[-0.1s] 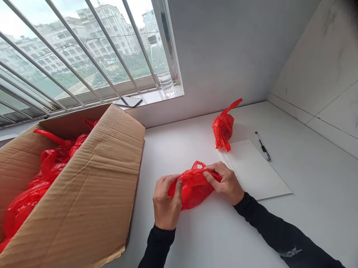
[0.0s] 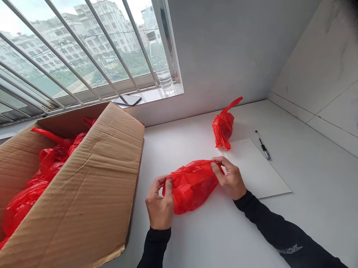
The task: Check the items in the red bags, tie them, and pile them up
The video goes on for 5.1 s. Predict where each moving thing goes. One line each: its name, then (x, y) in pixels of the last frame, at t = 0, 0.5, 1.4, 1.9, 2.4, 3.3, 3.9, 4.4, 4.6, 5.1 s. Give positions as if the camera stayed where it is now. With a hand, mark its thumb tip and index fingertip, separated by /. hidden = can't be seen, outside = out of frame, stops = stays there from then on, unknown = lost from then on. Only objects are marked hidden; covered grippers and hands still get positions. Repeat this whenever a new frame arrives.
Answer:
red plastic bag with items: (191, 186) (191, 187) (194, 193) (195, 190) (196, 192) (202, 182) (205, 199) (200, 201) stops
left hand: (170, 179)/(172, 179) (165, 179)/(169, 177) (172, 173)/(171, 170) (162, 171)/(162, 175) (178, 177)/(168, 167) (199, 184)/(202, 168) (203, 213)/(208, 212) (199, 216)/(204, 200) (205, 227)/(211, 224) (205, 233)/(203, 213)
right hand: (212, 165)/(211, 165) (215, 163)/(215, 164) (212, 170)/(209, 170) (225, 158)/(222, 160) (219, 165)/(222, 170) (225, 160)/(223, 162) (222, 168)/(220, 157) (220, 161)/(217, 162) (224, 160)/(222, 162) (222, 167)/(224, 164)

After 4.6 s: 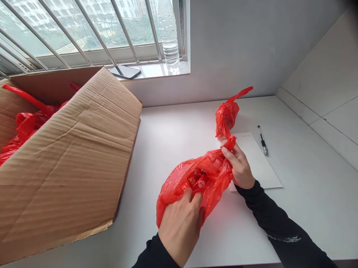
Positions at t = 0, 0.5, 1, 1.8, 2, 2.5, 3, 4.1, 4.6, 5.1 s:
red plastic bag with items: (195, 184) (194, 185) (195, 183) (195, 180) (196, 178) (199, 175) (200, 175) (189, 174) (181, 183) (194, 161)
left hand: (194, 209)/(200, 207) (193, 215)/(193, 197) (191, 207)/(189, 194) (194, 188)/(196, 175) (193, 185)/(192, 175) (189, 193)/(197, 170) (191, 190)/(198, 171) (170, 193)/(192, 172) (175, 126)/(167, 81) (181, 124)/(190, 140)
right hand: (224, 148)/(221, 150) (221, 155)/(223, 152) (221, 153)/(223, 151) (221, 153)/(223, 151) (222, 153)/(225, 150) (225, 153)/(229, 148) (227, 153)/(228, 147) (214, 130)/(209, 131) (183, 140)/(178, 128) (212, 111)/(208, 109)

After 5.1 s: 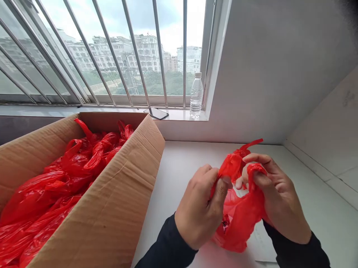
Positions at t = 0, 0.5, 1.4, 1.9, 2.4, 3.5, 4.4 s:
red plastic bag with items: (238, 216) (241, 204) (230, 224) (231, 220) (227, 211) (238, 217) (228, 223)
left hand: (226, 177)/(231, 192) (249, 204)/(250, 179) (248, 196)/(251, 200) (216, 183)/(236, 175) (226, 181)/(230, 163) (222, 244)/(235, 245) (223, 229)/(235, 206)
right hand: (251, 170)/(244, 165) (251, 188)/(251, 178) (251, 178)/(240, 174) (229, 181)/(216, 178) (232, 167)/(229, 173) (239, 162)/(245, 165) (234, 179)/(228, 169)

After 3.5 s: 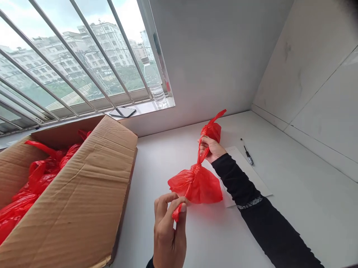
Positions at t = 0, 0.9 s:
left hand: (180, 209)/(190, 206) (197, 198)/(203, 176)
right hand: (196, 139)/(204, 140) (199, 155)/(193, 148)

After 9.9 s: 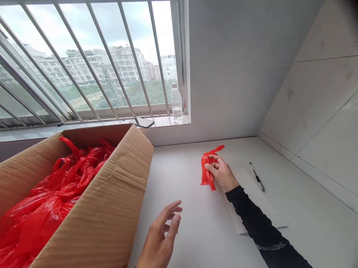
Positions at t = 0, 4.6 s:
red plastic bag with items: (209, 168) (188, 199)
left hand: (179, 225)/(182, 212) (176, 197)/(166, 190)
right hand: (209, 162)/(210, 155) (210, 186)/(217, 190)

